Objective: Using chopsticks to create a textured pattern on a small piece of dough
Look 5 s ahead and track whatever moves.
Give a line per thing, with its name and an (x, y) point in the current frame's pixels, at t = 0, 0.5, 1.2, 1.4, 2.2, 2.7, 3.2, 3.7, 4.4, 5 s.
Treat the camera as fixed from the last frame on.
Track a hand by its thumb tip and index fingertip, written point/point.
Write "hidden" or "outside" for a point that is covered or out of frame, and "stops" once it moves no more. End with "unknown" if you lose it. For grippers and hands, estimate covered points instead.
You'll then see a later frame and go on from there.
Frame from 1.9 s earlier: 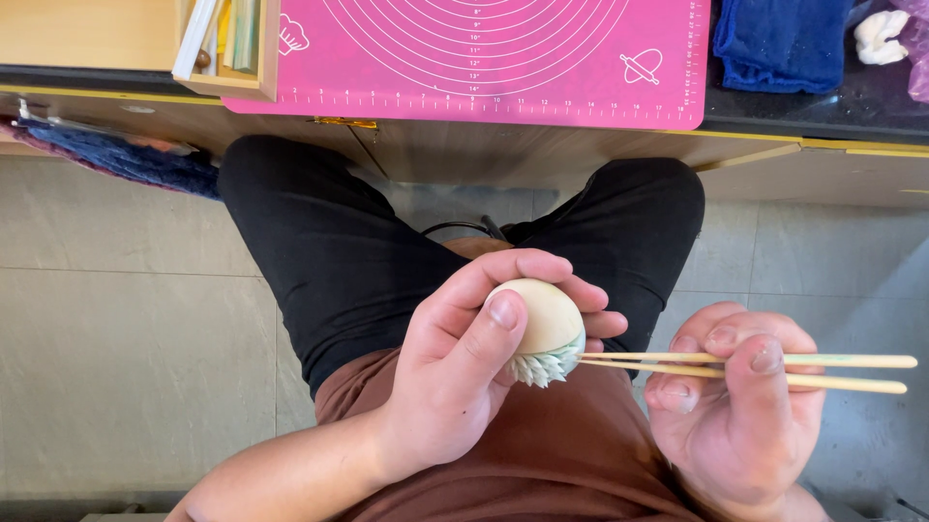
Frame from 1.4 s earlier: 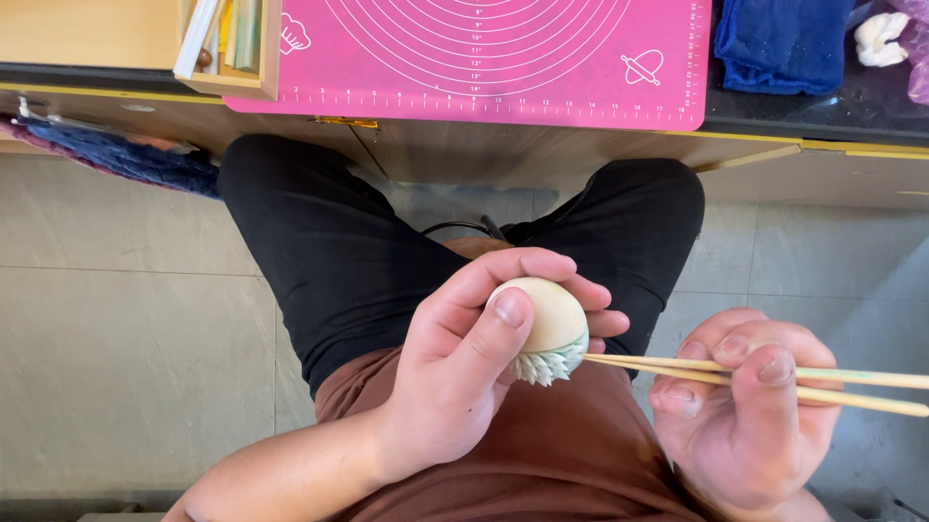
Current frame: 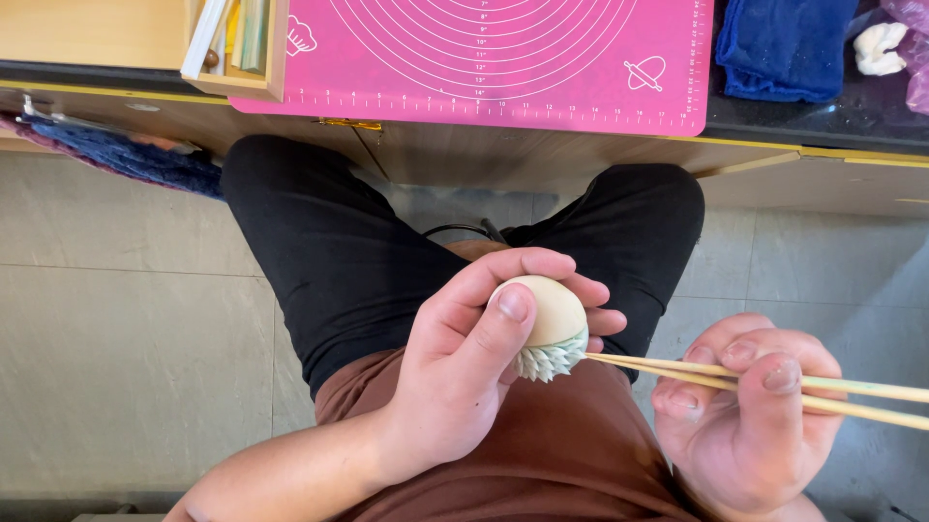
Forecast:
cream and pale green dough ball: (543, 326) (538, 313) (520, 242) (522, 240) (516, 253) (533, 295) (552, 321) stops
pair of wooden chopsticks: (758, 381) (766, 363) (826, 139) (836, 170) (870, 212) (788, 364) (770, 391) (771, 385) stops
left hand: (521, 296)/(565, 273) (518, 281)/(559, 261) (488, 226)/(515, 187) (489, 221)/(519, 190) (475, 215)/(536, 210) (495, 249)/(568, 235) (508, 279)/(578, 258) (508, 282)/(567, 263) (511, 287)/(578, 266) (509, 284)/(581, 267)
right hand: (772, 362)/(737, 365) (786, 342)/(750, 343) (839, 108)/(822, 111) (853, 142)/(839, 143) (853, 160)/(836, 172) (846, 368)/(792, 349) (829, 400)/(781, 380) (846, 387)/(784, 373) (827, 389)/(773, 367) (817, 384)/(764, 363)

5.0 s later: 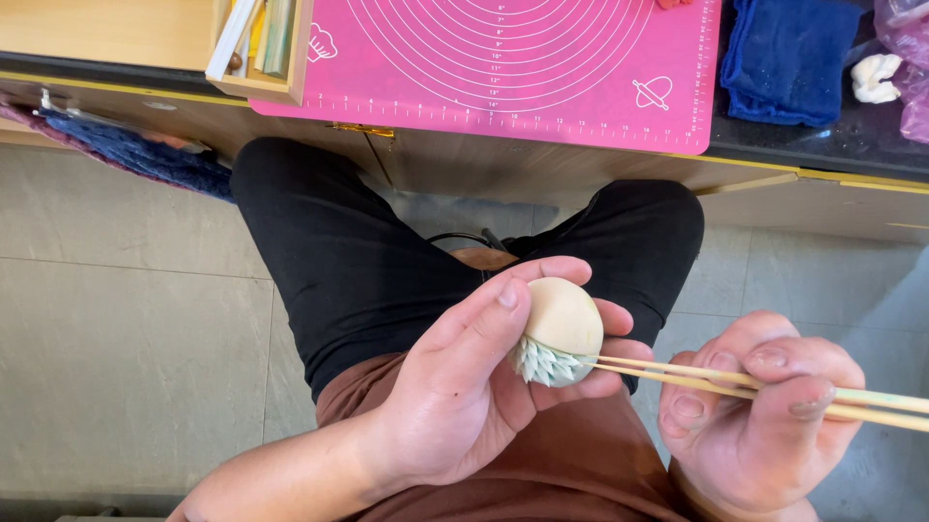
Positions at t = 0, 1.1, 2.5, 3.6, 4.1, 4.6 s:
cream and pale green dough ball: (559, 332) (550, 331) (555, 336) (555, 333) (549, 326) (532, 288)
pair of wooden chopsticks: (769, 389) (757, 382) (753, 374) (762, 376) (763, 372) (871, 176)
left hand: (519, 288)/(588, 274) (508, 301)/(571, 272) (511, 308)/(573, 280) (515, 308)/(571, 271) (509, 300)/(562, 266) (495, 255)/(528, 244)
right hand: (814, 392)/(763, 372) (779, 365)/(742, 367) (737, 362)/(733, 366) (782, 355)/(741, 369) (788, 350)/(744, 361) (907, 151)/(880, 155)

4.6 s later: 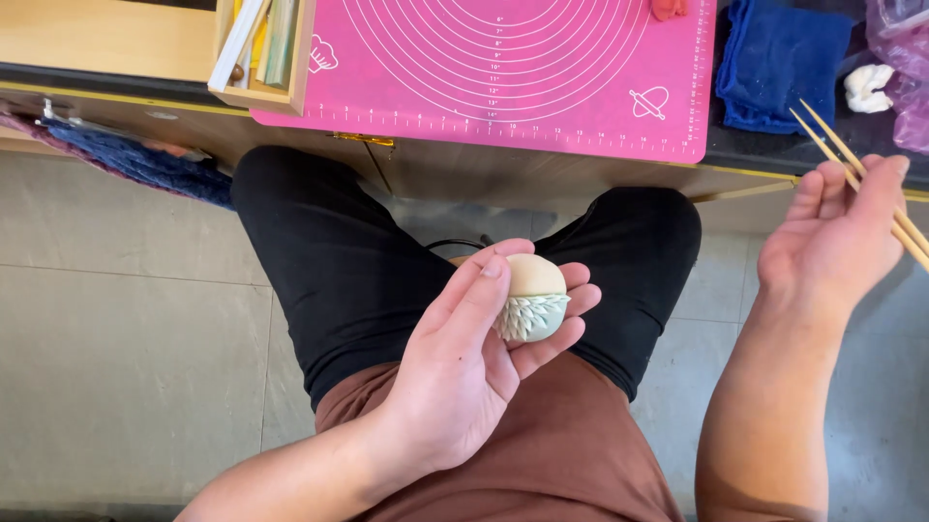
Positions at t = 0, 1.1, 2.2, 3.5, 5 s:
cream and pale green dough ball: (531, 297) (556, 318) (569, 334) (563, 335) (558, 334)
pair of wooden chopsticks: (865, 186) (787, 411) (780, 402) (784, 408) (769, 387)
left hand: (495, 265)/(528, 253) (515, 291)/(571, 273) (535, 321)/(582, 277) (526, 321)/(573, 277) (524, 328)/(563, 277)
right hand: (900, 161)/(874, 164) (834, 421)/(785, 389) (823, 405)/(774, 383) (833, 404)/(787, 395) (799, 370)/(747, 370)

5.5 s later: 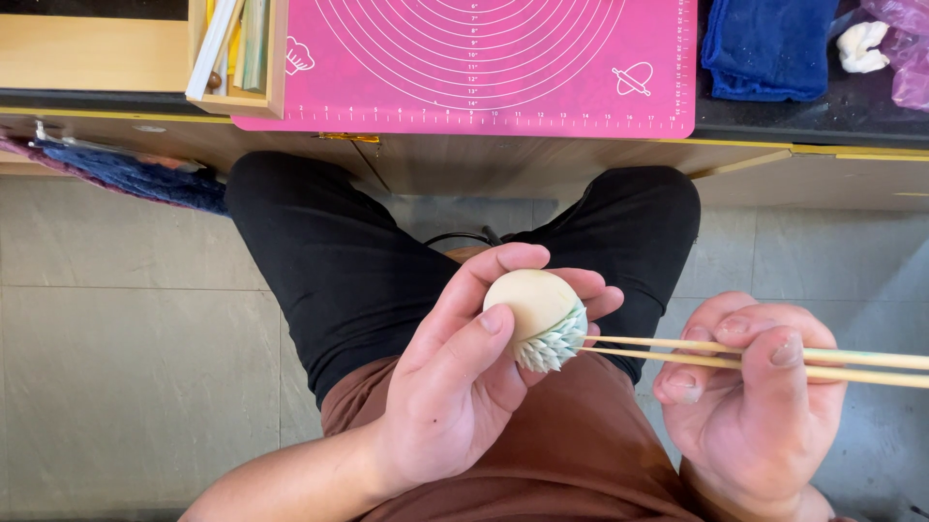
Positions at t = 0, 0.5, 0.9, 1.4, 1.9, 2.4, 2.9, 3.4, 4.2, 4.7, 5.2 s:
cream and pale green dough ball: (537, 319) (536, 321) (539, 325) (541, 328) (544, 330) (546, 331) (543, 326) (539, 320) (523, 282) (530, 281) (542, 292)
pair of wooden chopsticks: (758, 358) (756, 358) (758, 359) (759, 360) (760, 362) (765, 365) (764, 365) (761, 362) (851, 149) (858, 165) (806, 344)
left hand: (502, 316)/(541, 262) (502, 315)/(542, 264) (500, 318)/(545, 270) (503, 321)/(549, 271) (507, 321)/(553, 272) (510, 326)/(556, 272) (508, 321)/(550, 265) (505, 316)/(547, 261) (471, 266)/(520, 214) (487, 262)/(529, 231) (503, 284)/(539, 239)
right hand: (780, 337)/(730, 342) (775, 336)/(727, 342) (774, 338)/(728, 341) (777, 337)/(731, 341) (777, 339)/(733, 346) (780, 340)/(739, 347) (783, 341)/(747, 351) (787, 341)/(753, 351) (876, 118)/(849, 122) (880, 131)/(854, 137) (870, 340)/(813, 331)

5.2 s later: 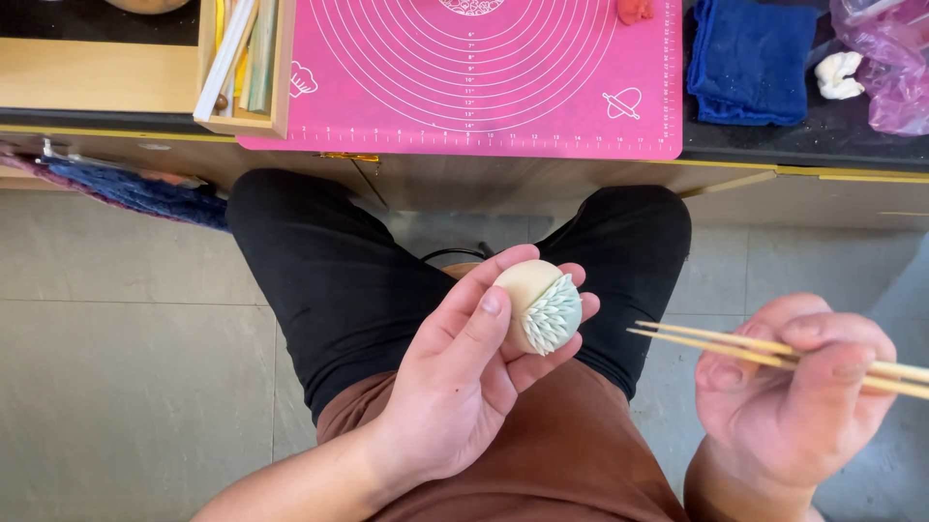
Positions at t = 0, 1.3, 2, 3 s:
pair of wooden chopsticks: (791, 357) (758, 373) (749, 371) (753, 367)
left hand: (499, 298)/(533, 255) (504, 311)/(546, 265) (502, 312)/(545, 266) (497, 317)/(536, 262)
right hand: (850, 353)/(798, 344) (797, 372)/(750, 358) (779, 366)/(742, 356) (786, 351)/(735, 354)

